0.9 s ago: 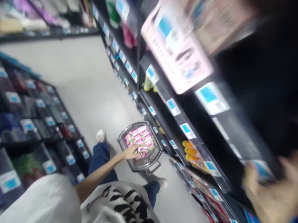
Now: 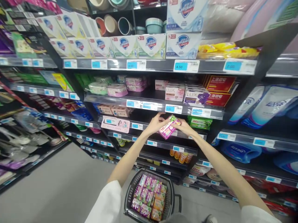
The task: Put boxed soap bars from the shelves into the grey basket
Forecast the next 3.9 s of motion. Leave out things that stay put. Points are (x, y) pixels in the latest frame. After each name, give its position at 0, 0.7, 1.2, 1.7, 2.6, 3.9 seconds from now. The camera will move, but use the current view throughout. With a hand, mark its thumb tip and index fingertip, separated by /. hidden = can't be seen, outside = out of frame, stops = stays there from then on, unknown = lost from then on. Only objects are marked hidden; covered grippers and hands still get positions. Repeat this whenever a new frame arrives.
magenta boxed soap bar: (169, 127) (169, 119) (170, 119) (159, 119) (154, 119) (168, 121)
left hand: (169, 119)/(166, 113) (167, 124)/(162, 112) (169, 124)/(166, 113) (166, 124)/(162, 115) (160, 127)/(159, 114) (163, 131)/(158, 112)
right hand: (171, 124)/(170, 122) (171, 118)/(171, 115) (173, 117)/(173, 115) (169, 129)/(167, 120) (169, 128)/(168, 125) (169, 124)/(172, 117)

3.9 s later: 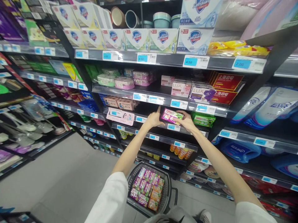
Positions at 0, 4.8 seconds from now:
left hand: (166, 126)/(162, 108) (147, 174)/(147, 174)

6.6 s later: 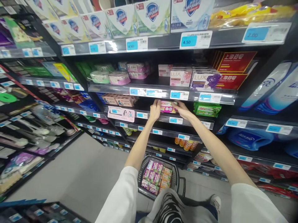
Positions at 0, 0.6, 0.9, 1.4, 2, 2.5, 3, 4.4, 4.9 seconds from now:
magenta boxed soap bar: (168, 107) (173, 105) (169, 103) (167, 105) (171, 106) (172, 105) (174, 106) hidden hidden
left hand: (159, 99)/(161, 103) (172, 111)/(170, 101) (169, 107)/(168, 100) (167, 103)/(161, 97) (165, 102)/(163, 98) (166, 103)/(164, 98) (176, 113)/(172, 102) unknown
right hand: (169, 102)/(171, 102) (175, 98)/(177, 99) (178, 96)/(176, 100) (170, 105)/(171, 100) (173, 103)/(176, 96) (173, 102)/(177, 96) (177, 97)/(177, 99) (165, 120)/(165, 119) (165, 120)/(166, 120)

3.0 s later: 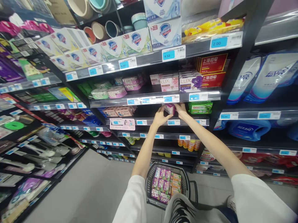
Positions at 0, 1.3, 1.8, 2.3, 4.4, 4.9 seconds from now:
magenta boxed soap bar: hidden hidden hidden hidden (165, 198) (159, 193)
right hand: (171, 101)/(172, 103) (163, 124)/(163, 122) (163, 124)/(165, 124) (165, 122)/(159, 119) unknown

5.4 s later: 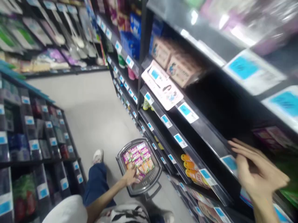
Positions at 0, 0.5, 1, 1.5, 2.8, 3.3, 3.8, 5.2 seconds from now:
magenta boxed soap bar: (135, 173) (193, 171) (266, 141) (257, 141) (262, 145) (262, 146) (264, 145) (283, 160)
left hand: (137, 176)/(139, 170) (187, 166)/(183, 154) (260, 120)/(247, 109) (246, 115)/(239, 110) (240, 137)/(247, 122) (239, 148)/(249, 114) (244, 151)/(251, 115) unknown
right hand: (238, 155)/(235, 153) (281, 154)/(253, 149) (268, 140)/(259, 134) (259, 140)/(257, 130) (257, 148)/(263, 135) (241, 148)/(266, 136) (244, 147)/(268, 136) (287, 153)/(279, 139)

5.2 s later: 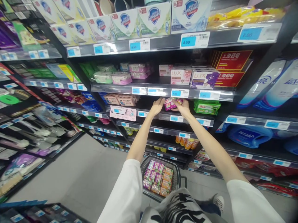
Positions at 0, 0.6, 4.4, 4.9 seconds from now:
right hand: (171, 101)/(175, 96) (172, 103)/(174, 97) (181, 119)/(175, 117) (181, 121)/(181, 117)

